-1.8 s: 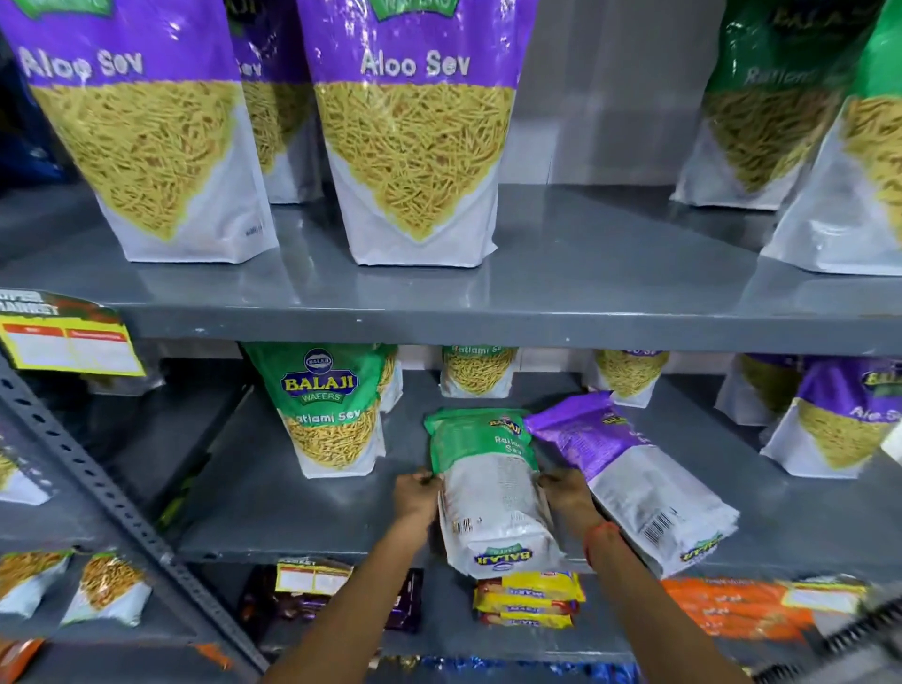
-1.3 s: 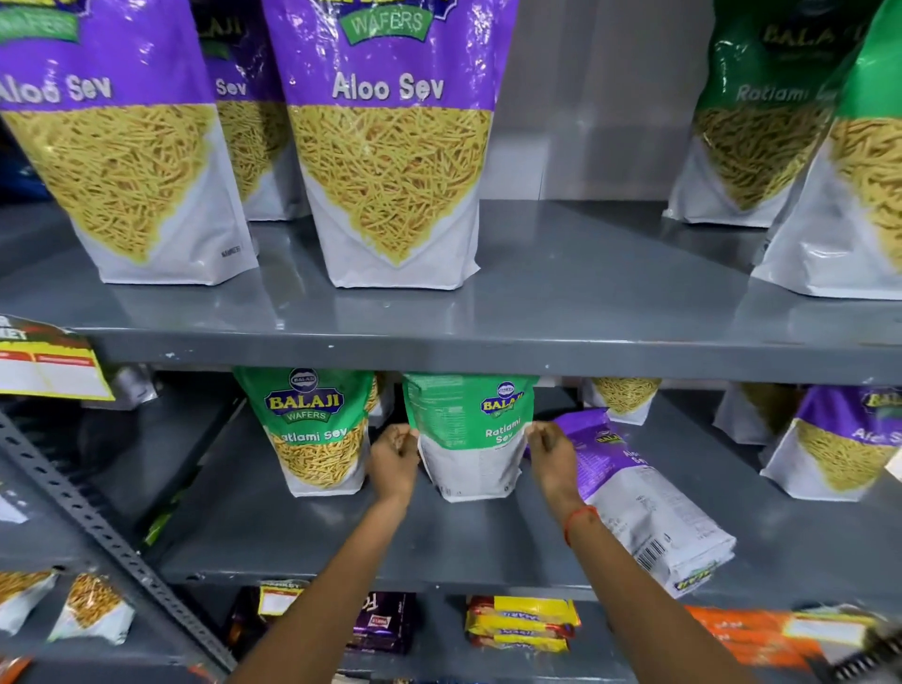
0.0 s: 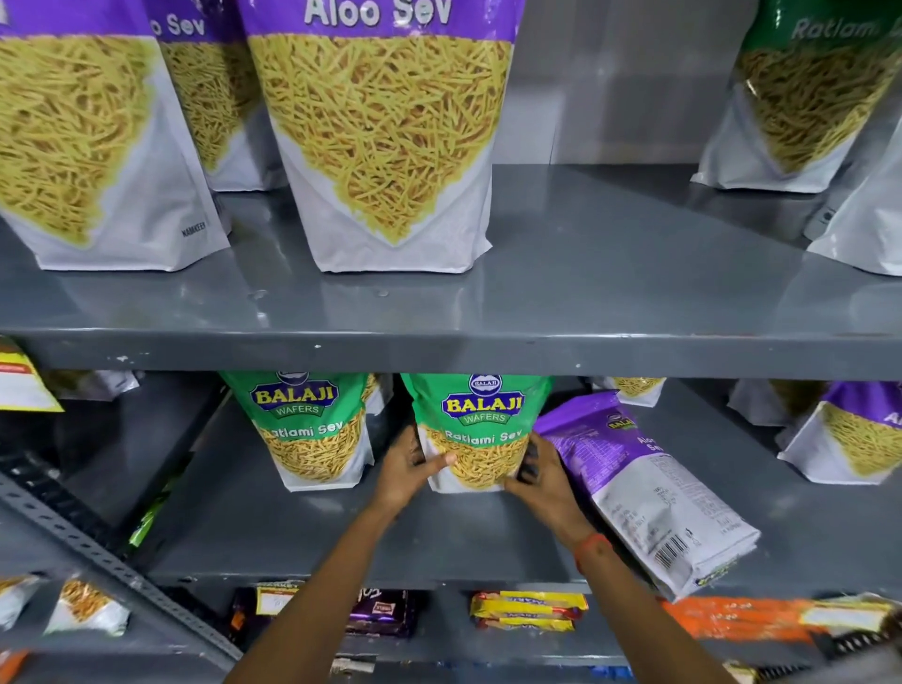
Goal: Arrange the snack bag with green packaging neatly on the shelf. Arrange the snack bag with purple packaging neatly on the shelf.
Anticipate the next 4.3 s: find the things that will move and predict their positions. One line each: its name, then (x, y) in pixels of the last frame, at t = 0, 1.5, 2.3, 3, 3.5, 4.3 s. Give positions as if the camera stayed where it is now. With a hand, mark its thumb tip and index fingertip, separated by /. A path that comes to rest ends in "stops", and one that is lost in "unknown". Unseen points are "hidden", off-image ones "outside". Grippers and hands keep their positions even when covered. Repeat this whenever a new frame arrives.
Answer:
purple Balaji Aloo Sev bag: (645, 491) (691, 424) (675, 427) (703, 417) (758, 416) (758, 416)
purple Balaji Aloo Sev bag: (850, 429) (850, 429) (850, 429) (850, 429) (850, 429) outside
left hand: (454, 463)/(439, 426) (638, 420)/(647, 421) (701, 458)/(664, 435) (710, 455)/(638, 391) (865, 473)/(792, 414) outside/(895, 529)
right hand: (495, 485)/(513, 436) (743, 422)/(737, 423) (703, 487)/(708, 451) (767, 460)/(770, 431) (893, 478)/outside outside

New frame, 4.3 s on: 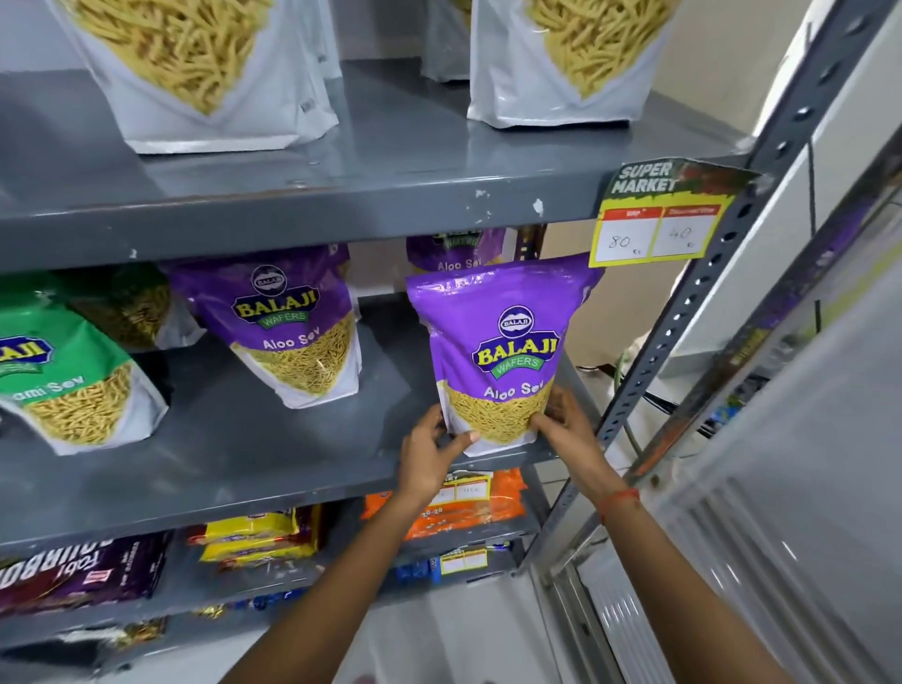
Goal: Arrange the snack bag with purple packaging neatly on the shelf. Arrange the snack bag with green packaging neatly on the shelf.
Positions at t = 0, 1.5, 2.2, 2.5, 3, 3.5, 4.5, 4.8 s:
green Balaji Ratlami Sev bag: (56, 371) (56, 371) (56, 371) (56, 371) (56, 371) (45, 377) outside outside
purple Balaji Aloo Sev bag: (279, 324) (305, 339) (313, 382) (304, 396) stops
purple Balaji Aloo Sev bag: (503, 355) (538, 374) (538, 374) (538, 374) (538, 374) (538, 374) (538, 374) hidden
left hand: (479, 434)/(466, 411) (288, 404)/(274, 383) (295, 473)/(276, 446) (267, 474)/(224, 431) (23, 465)/outside (48, 466)/(46, 447) outside outside
right hand: (524, 416)/(531, 389) (336, 396)/(350, 360) (355, 457)/(362, 420) (367, 474)/(374, 451) (106, 457)/(104, 454) (112, 456)/(138, 426) outside outside

